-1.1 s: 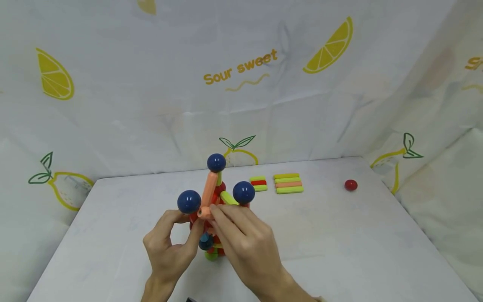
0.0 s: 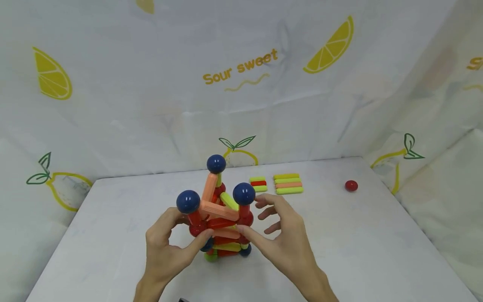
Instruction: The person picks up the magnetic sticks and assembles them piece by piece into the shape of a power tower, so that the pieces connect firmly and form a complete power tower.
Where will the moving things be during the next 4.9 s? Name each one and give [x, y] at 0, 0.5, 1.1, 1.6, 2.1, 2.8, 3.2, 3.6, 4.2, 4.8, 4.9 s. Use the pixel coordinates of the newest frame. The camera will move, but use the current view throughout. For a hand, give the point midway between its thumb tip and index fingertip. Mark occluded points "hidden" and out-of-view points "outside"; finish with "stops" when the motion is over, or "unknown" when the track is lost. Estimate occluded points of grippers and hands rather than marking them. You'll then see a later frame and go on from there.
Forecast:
long peach magnetic stick: [220, 211] [208, 209] [205, 197] [211, 196] [214, 195] [216, 191] stops
long lime magnetic stick: [290, 190] [290, 190] [290, 190] [290, 190] [290, 190] [285, 198] [288, 204] [290, 194] [257, 213] [212, 226] [211, 223]
left hand: [209, 219] [196, 219] [209, 214] [226, 220] [229, 219] [223, 216] [212, 219] [213, 218] [212, 221] stops
right hand: [251, 216] [237, 231] [227, 251] [236, 255] [289, 197] [291, 201] [293, 209] [290, 197] [263, 216] [218, 230] [218, 228]

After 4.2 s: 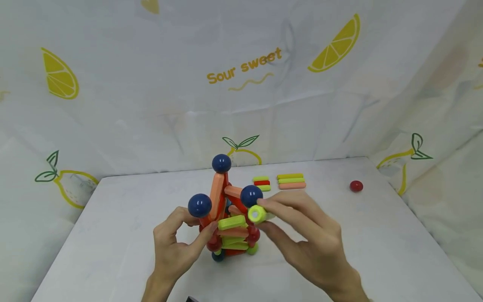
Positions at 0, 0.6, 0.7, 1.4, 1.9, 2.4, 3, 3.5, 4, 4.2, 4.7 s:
long lime magnetic stick: [259, 214] [214, 226] [213, 223] [226, 212] stops
short lime magnetic stick: [264, 188] [264, 188] [264, 188] [264, 188] [264, 188] hidden hidden [265, 178] [263, 157] [243, 179] [227, 196]
right hand: [266, 217] [220, 229] [221, 228] [224, 217] [300, 178] [268, 193] [266, 198] [268, 182] [265, 160] [246, 181] [232, 202]

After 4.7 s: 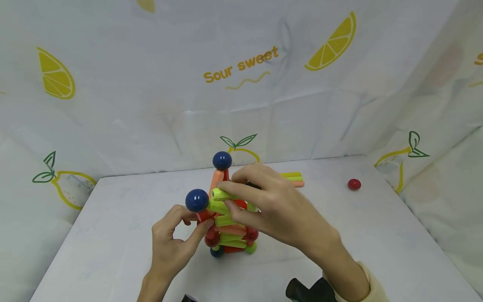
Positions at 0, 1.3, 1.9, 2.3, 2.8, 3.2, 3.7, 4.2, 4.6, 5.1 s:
long peach magnetic stick: [217, 180] [218, 178] [225, 191] [227, 193] [233, 195] stops
short lime magnetic stick: [225, 195] [216, 194] [204, 194] [204, 192] [209, 188] stops
short red magnetic stick: [261, 181] [261, 181] [261, 181] [261, 181] [261, 181] [262, 189] [264, 175] [255, 156] [217, 201] [224, 205]
left hand: [212, 219] [204, 214] [221, 218] [230, 218] stops
right hand: [230, 200] [243, 207] [217, 248] [275, 173] [261, 186] [264, 191] [265, 180] [255, 161] [224, 207] [226, 213]

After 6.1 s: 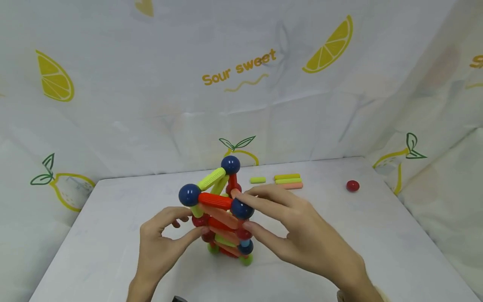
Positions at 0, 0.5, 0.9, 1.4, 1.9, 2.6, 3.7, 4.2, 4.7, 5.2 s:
long peach magnetic stick: [235, 195] [236, 206] [236, 215] [231, 214] stops
long lime magnetic stick: [219, 186] [225, 193] [228, 195] [231, 193] stops
short lime magnetic stick: [211, 179] [221, 179] [227, 179] [231, 178] [235, 177] stops
short red magnetic stick: [215, 200] [206, 200] [208, 195] [207, 188] [208, 181] stops
short lime magnetic stick: [257, 180] [257, 180] [257, 180] [257, 180] [256, 167] [255, 154] [222, 200] [218, 199] [224, 198] [224, 198]
left hand: [206, 221] [213, 219] [227, 217] [225, 221] [227, 220] [238, 217] [237, 216] [232, 214] [236, 215] [236, 216]
right hand: [247, 217] [227, 243] [262, 206] [262, 178] [263, 195] [256, 160] [218, 210] [213, 211] [262, 155] [281, 172]

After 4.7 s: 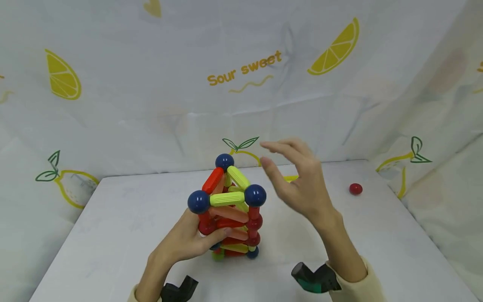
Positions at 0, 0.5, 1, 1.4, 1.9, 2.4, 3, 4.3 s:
long peach magnetic stick: [293, 188] [293, 188] [285, 192] [286, 197] [268, 147] [223, 140] stops
right hand: [266, 156] [284, 173] [290, 193] [287, 196] [271, 149] [229, 138] [236, 138] [292, 179]

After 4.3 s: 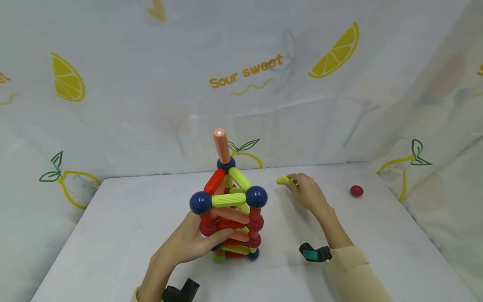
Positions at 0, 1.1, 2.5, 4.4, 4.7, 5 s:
long lime magnetic stick: [285, 180] [235, 165] [245, 163] stops
long yellow magnetic stick: hidden hidden [288, 182] [212, 178] [214, 173] [215, 170]
left hand: [240, 218] [240, 217] [242, 218] [210, 194] [216, 186] [217, 184]
right hand: [293, 181] [235, 162] [292, 183] [253, 177] [334, 149] [355, 185]

